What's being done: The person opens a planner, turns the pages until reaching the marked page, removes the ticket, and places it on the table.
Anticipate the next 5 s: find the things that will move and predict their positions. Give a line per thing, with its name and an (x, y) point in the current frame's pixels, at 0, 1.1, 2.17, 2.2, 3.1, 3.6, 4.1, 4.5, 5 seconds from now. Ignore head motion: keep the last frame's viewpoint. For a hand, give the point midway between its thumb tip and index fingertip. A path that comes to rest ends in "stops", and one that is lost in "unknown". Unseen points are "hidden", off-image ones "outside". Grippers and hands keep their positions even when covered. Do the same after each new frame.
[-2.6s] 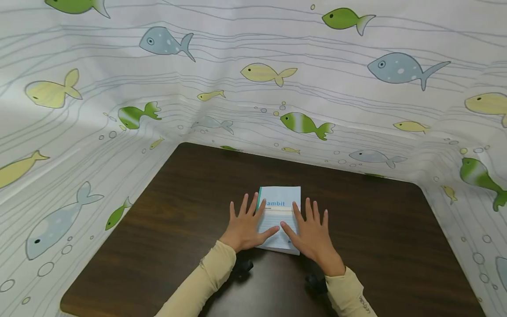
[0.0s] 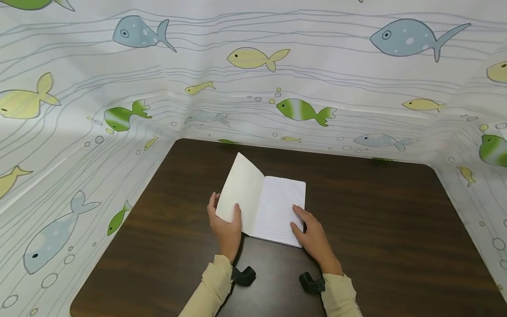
left hand: (222, 199) (271, 227) (265, 223) (264, 222) (266, 221) (270, 228) (265, 223) (264, 222) (255, 210)
right hand: (289, 217) (296, 211) (290, 214) (290, 214) (292, 214) (296, 213) (291, 214) (290, 213) (300, 210)

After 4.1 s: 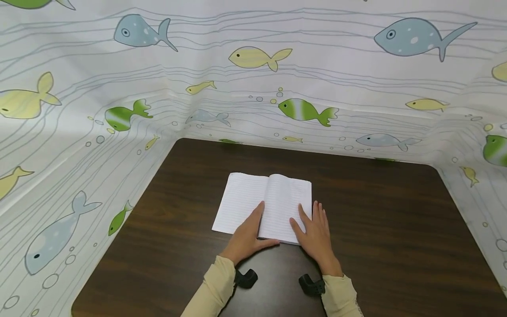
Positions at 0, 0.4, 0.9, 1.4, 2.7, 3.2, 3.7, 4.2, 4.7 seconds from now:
left hand: (267, 223) (265, 222) (257, 211) (257, 212) (267, 223) (269, 222) (268, 222) (263, 214) (251, 210)
right hand: (292, 214) (292, 214) (302, 210) (300, 212) (295, 213) (296, 212) (297, 212) (304, 209) (301, 212)

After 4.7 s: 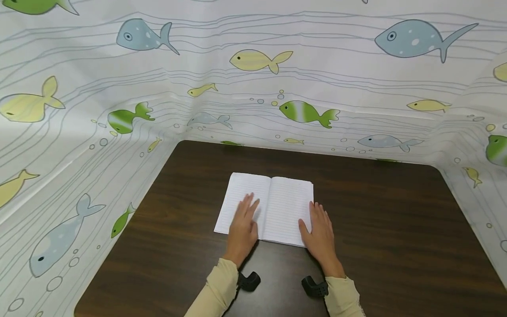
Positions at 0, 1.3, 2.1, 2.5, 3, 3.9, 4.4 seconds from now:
left hand: (252, 212) (274, 227) (266, 219) (242, 210) (267, 215) (275, 232) (277, 233)

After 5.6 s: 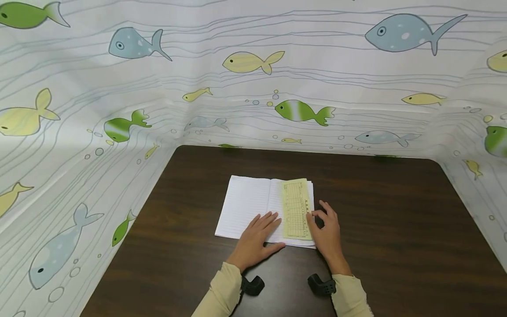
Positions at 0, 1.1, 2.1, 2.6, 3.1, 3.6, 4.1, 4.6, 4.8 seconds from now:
light blue Gambit notebook: (266, 210) (266, 210) (266, 210) (266, 210) (266, 210) (289, 212) stops
yellow paper ticket: (296, 209) (341, 210) stops
right hand: (306, 217) (354, 214) (286, 222) (289, 222) (290, 222) (311, 207) (286, 221) (285, 219) (295, 214)

